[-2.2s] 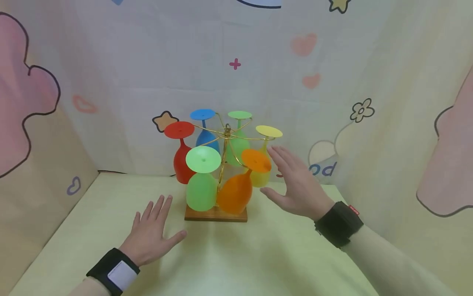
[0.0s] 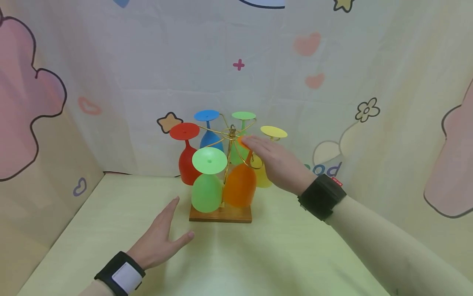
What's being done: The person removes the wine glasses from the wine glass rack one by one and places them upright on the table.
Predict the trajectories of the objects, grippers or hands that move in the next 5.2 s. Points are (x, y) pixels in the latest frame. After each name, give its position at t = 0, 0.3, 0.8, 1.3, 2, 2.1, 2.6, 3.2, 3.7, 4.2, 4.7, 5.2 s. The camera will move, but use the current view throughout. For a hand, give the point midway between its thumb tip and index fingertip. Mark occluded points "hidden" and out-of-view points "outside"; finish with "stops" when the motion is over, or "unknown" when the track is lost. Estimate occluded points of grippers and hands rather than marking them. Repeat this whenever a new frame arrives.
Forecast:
orange plastic wine glass: (242, 180) (243, 176) (261, 193) (244, 227) (221, 227) (222, 227) (216, 230) (187, 230) (127, 203) (110, 204) stops
right hand: (256, 149) (261, 147) (279, 160) (265, 207) (239, 229) (238, 229) (234, 234) (257, 207) (265, 203) (266, 203) (265, 204) (267, 198)

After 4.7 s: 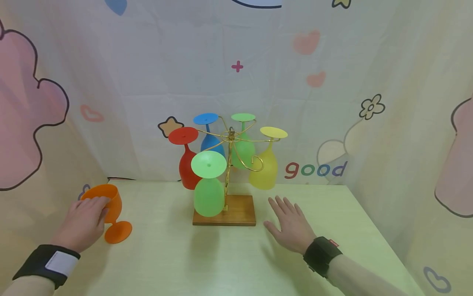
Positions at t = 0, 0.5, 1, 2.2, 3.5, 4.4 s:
green plastic wine glass: (209, 190) (209, 190) (209, 190) (209, 190) (220, 190) (218, 207)
left hand: (122, 204) (136, 196) (181, 205) unknown
right hand: (268, 206) (270, 200) (271, 180) (212, 174) (223, 160) (217, 184)

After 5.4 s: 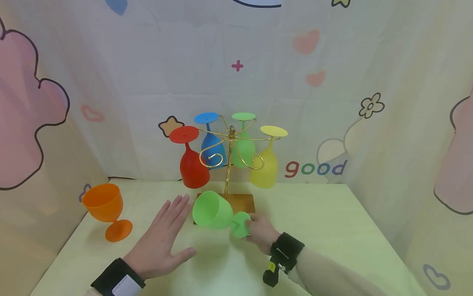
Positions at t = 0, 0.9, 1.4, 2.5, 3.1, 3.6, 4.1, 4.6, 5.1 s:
green plastic wine glass: (219, 214) (211, 217) (201, 214) (154, 203) (154, 203) (154, 204) (158, 198) stops
left hand: (201, 221) (210, 227) (200, 221) (160, 198) (160, 201) (160, 201) (179, 181) (221, 168) (224, 162)
right hand: (244, 215) (232, 224) (240, 213) unknown

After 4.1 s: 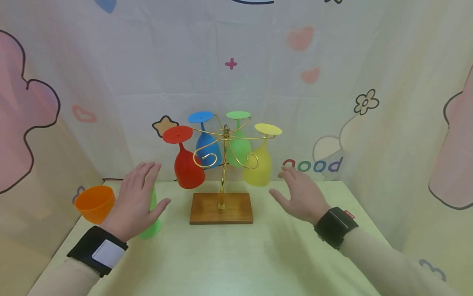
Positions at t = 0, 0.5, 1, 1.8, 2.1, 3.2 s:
yellow plastic wine glass: (259, 161) (259, 161) (260, 161) (267, 169) (261, 164) (279, 174)
left hand: (173, 182) (215, 168) (219, 162) stops
right hand: (275, 181) (275, 134) (269, 134) (270, 138) (259, 132) (289, 143)

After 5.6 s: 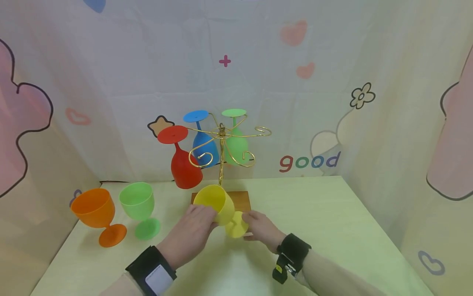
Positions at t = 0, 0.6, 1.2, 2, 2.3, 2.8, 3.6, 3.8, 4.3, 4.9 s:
yellow plastic wine glass: (220, 210) (188, 216) (111, 230) (75, 241) (75, 242) (72, 235) stops
left hand: (223, 223) (190, 226) (118, 236) (89, 240) (88, 240) (104, 212) (166, 215) (167, 217) unknown
right hand: (243, 210) (250, 200) unknown

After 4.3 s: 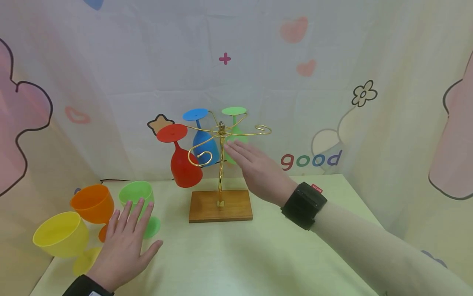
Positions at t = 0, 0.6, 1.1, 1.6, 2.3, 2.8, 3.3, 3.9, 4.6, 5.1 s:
red plastic wine glass: (184, 162) (184, 162) (184, 162) (188, 163) (193, 160) (200, 160) (193, 169) (176, 190) (211, 243) (219, 227)
right hand: (236, 157) (238, 157) (238, 157) (238, 158) (238, 158) (238, 159) (237, 158) (257, 164) (251, 187) (236, 204)

